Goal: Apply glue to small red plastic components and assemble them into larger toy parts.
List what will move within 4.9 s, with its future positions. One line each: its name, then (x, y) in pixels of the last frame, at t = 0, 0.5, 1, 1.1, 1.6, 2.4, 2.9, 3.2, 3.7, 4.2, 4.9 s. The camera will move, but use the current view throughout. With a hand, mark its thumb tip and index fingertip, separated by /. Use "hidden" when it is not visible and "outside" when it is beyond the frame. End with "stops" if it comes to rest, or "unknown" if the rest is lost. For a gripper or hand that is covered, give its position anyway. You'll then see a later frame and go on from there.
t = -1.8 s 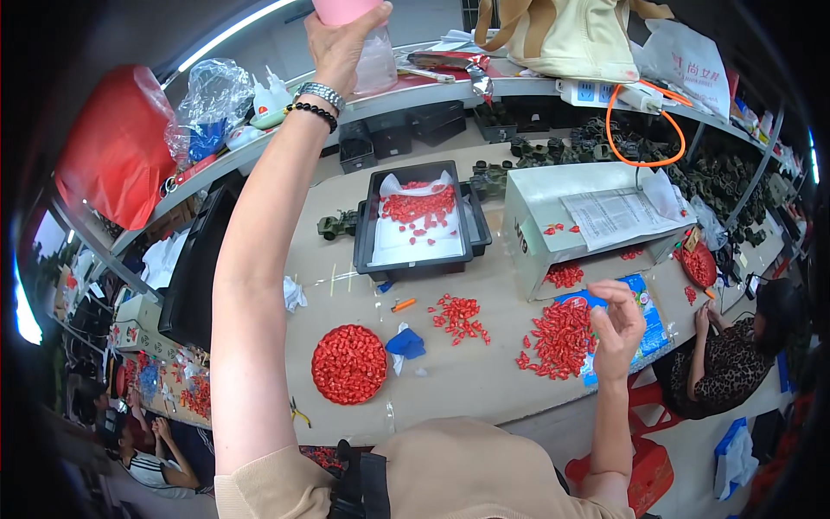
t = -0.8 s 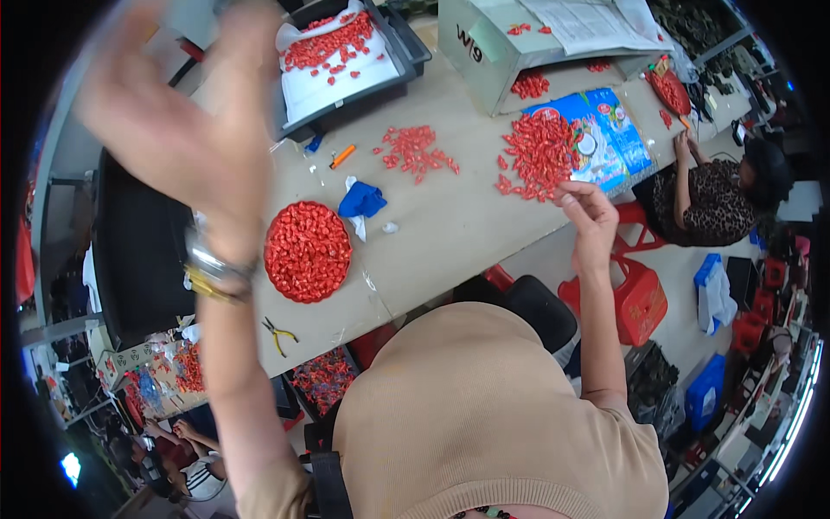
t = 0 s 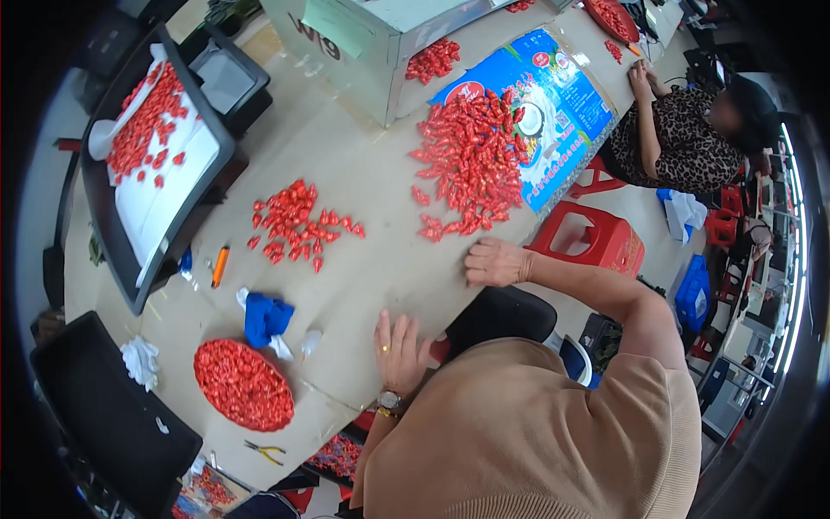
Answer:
left hand: (425, 341)/(414, 320) (424, 324)/(408, 310) (417, 319)/(400, 303) (411, 315)/(396, 301) (417, 324)/(405, 311) (387, 305)/(380, 300) (397, 306)/(395, 309) (400, 308)/(396, 312) (396, 308)/(388, 312) (398, 305)/(391, 311) (267, 442)/(264, 450)
right hand: (475, 283)/(478, 274) (476, 281)/(479, 274) (474, 272)/(478, 266) (470, 272)/(476, 266) (424, 495)/(425, 491) (458, 386)/(433, 397) (651, 131)/(647, 128) (523, 254)/(517, 253) (606, 445)/(605, 468) (596, 458)/(595, 464) (532, 510)/(519, 502)

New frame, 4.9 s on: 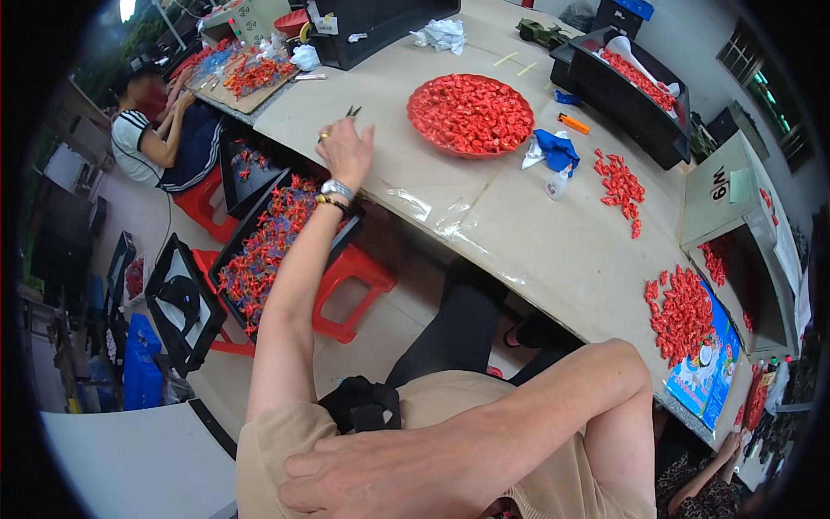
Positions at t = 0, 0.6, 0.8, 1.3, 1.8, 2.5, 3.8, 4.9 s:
yellow-handled pliers: (349, 119) (347, 119) (323, 102) (292, 105) stops
black pouch with strap: (361, 405) (327, 357) (326, 338) (369, 302) (328, 300) (295, 281) (348, 87) (355, 89)
left hand: (372, 129)/(356, 123) (351, 127)/(338, 128) (329, 110)/(316, 108) (350, 82)/(336, 64) (331, 31)/(319, 26) (278, 142)/(313, 126) outside (352, 122)/(338, 81)
right hand: outside (290, 517)/(310, 469) (296, 479)/(311, 427) (244, 399)/(256, 361) (199, 268)/(224, 251) (165, 169)/(173, 172) outside (391, 51)/(407, 43)

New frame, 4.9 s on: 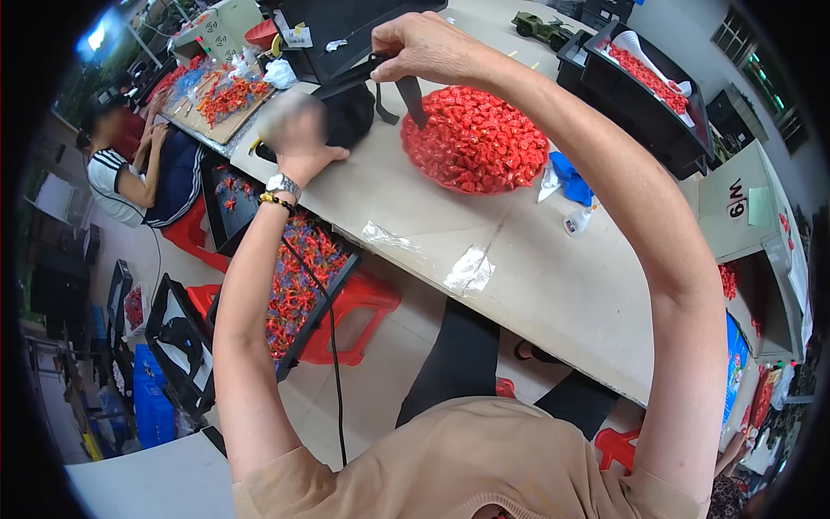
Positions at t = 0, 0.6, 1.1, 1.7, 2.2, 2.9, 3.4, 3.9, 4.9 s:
black pouch with strap: (337, 117) (327, 125) (343, 135) (365, 141) stops
red scalloped bowl: (473, 140) (473, 140) (473, 140) (473, 140) (460, 129) (442, 138) (427, 131) (432, 120) (474, 118)
blue cloth with white tissue: (568, 179) (568, 179) (568, 179) (568, 179) (568, 179) (555, 155) (511, 155) stops
orange lighter: (589, 137) (589, 137) (589, 137) (589, 137) (589, 137) (589, 137) (580, 133) (541, 124) hidden
batch of small rounded red plastic parts: (473, 138) (473, 138) (473, 138) (473, 138) (479, 135) (470, 141) (456, 130) (462, 119) (512, 125)
left hand: (338, 153)/(317, 105) (314, 157)/(318, 148) (360, 174)/(356, 178) (392, 170)/(377, 168) (428, 158)/(433, 160) (413, 184)/(416, 160) (390, 188)/(392, 159) (397, 180)/(396, 147) (436, 179)/(436, 137)
right hand: (377, 74)/(396, 61) (405, 94)/(415, 78) (350, 23)/(362, 15) (537, 5)/outside (649, 248)/(654, 227) (550, 167)/(554, 140) (595, 141)/(593, 127) (560, 135)/(564, 110) (658, 188)/(651, 172)

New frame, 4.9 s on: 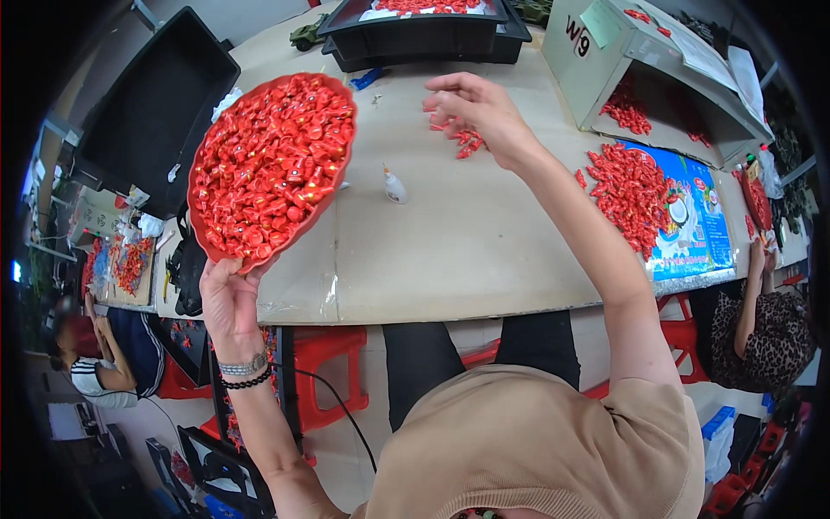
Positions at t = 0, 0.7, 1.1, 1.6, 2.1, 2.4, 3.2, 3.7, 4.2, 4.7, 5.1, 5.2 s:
red scalloped bowl: (271, 170) (552, 191) (540, 161) (528, 133) (526, 104) (539, 82) (551, 53) (571, 60) (549, 39) (228, 125) (255, 130) (251, 140)
batch of small rounded red plastic parts: (271, 167) (548, 184) (532, 148) (517, 120) (486, 105) (471, 104) (471, 122) stops
left hand: (238, 259)/(229, 223) (477, 238)/(487, 214) (469, 160)/(481, 157) (428, 135)/(452, 128) (444, 120)/(439, 129) (461, 111)/(451, 126) (465, 103)/(454, 106) (490, 97)/(473, 92) (436, 53)/(448, 45) (210, 152)/(213, 165) (236, 148)/(243, 164) (228, 159)/(239, 166)
right hand: (439, 99)/(432, 89) (633, 137)/(602, 116) (598, 121)/(579, 97) (575, 74)/(558, 63) (547, 28)/(537, 24) (521, 1)/(524, 6) outside outside (752, 60)/(700, 1) (582, 329)/(573, 317) (525, 381)/(511, 370) (515, 373)/(504, 364)

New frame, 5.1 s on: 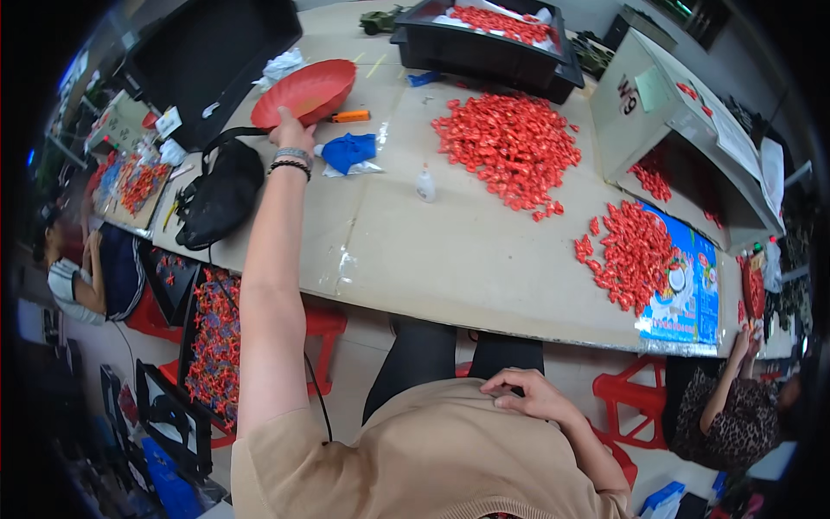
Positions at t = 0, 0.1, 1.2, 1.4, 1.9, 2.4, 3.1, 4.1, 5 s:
pile of pointed red plastic parts: (632, 253) (632, 253) (632, 253) (632, 253) (632, 253) (632, 253) (633, 252) (646, 241) (646, 261)
left hand: (282, 104)/(282, 123) (271, 112)/(279, 123) (408, 352)/(439, 305) (414, 333)/(440, 283) (426, 313)/(445, 264) (491, 313)/(513, 280) (578, 313)/(614, 240) (631, 301)/(655, 243) (627, 300)/(658, 244)
right hand: (499, 401)/(488, 387) (489, 391)/(480, 380) (437, 385)/(434, 378) (442, 377)/(440, 370) (449, 339)/(447, 330) (511, 356)/(487, 350) (632, 290)/(662, 277) (647, 266)/(663, 259) (667, 256)/(671, 249)

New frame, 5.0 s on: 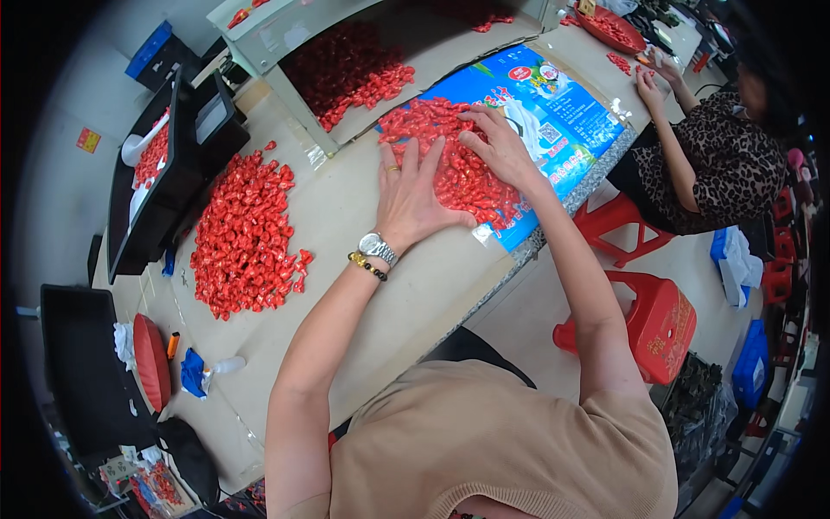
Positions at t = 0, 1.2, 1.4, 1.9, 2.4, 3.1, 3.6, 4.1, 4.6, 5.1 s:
small white glue bottle: (228, 366) (228, 366) (228, 366) (234, 353) (323, 306) (365, 220) (362, 185) (371, 159) (373, 169) (373, 169)
left hand: (468, 224)/(438, 139) (425, 340)/(414, 300) (386, 387)/(381, 376) (307, 432)/(299, 432) (272, 379)/(263, 374) (323, 282)/(288, 243) (296, 273)/(290, 274) (300, 275)/(290, 284) (303, 278)/(291, 289) (303, 279)/(293, 290)
right hand: (462, 136)/(466, 116) (463, 196)/(479, 139) (332, 295)/(311, 261) (243, 365)/(227, 350) (319, 317)/(314, 305) (354, 233)/(349, 221) (357, 202)/(347, 188) (373, 177)/(359, 158) (404, 108)/(387, 85) (379, 82)/(383, 68)

